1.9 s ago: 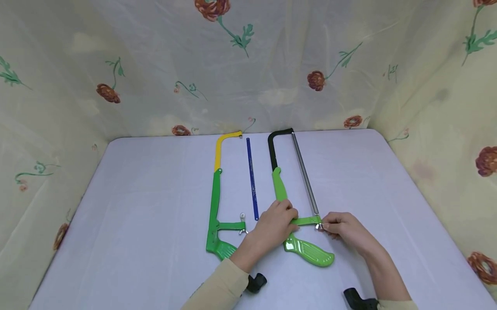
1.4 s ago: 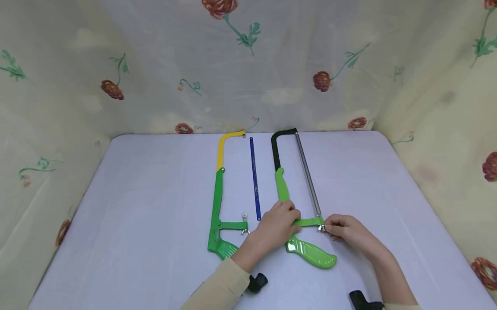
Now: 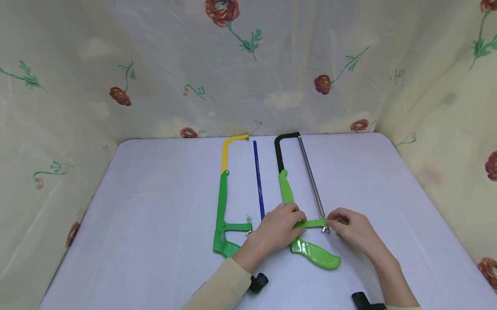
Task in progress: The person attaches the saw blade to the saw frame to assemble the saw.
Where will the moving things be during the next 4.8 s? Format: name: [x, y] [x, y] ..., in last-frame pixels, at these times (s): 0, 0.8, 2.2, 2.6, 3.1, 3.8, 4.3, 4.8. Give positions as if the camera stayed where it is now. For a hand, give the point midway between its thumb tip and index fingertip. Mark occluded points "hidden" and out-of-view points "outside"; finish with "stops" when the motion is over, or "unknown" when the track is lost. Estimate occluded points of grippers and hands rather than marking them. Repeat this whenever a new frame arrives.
left hand: [311, 221] [298, 213] [253, 210] [250, 212] [246, 218] [241, 223] stops
right hand: [330, 216] [326, 208] [301, 205] [290, 205] [281, 206] [274, 207] stops

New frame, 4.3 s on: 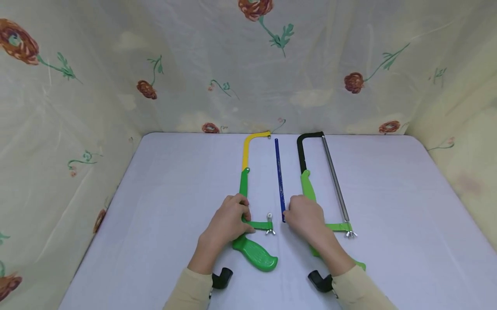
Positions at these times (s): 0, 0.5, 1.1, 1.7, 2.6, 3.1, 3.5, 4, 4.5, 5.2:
right hand: [296, 211] [296, 210] [296, 209] [296, 209] [297, 207] [297, 208] [298, 205] [297, 202] stops

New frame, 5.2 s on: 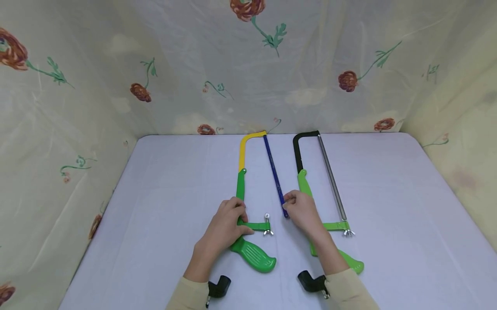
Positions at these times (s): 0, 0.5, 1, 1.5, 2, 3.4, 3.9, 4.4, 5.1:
right hand: [292, 199] [290, 199] [287, 201] [280, 201] [278, 203] stops

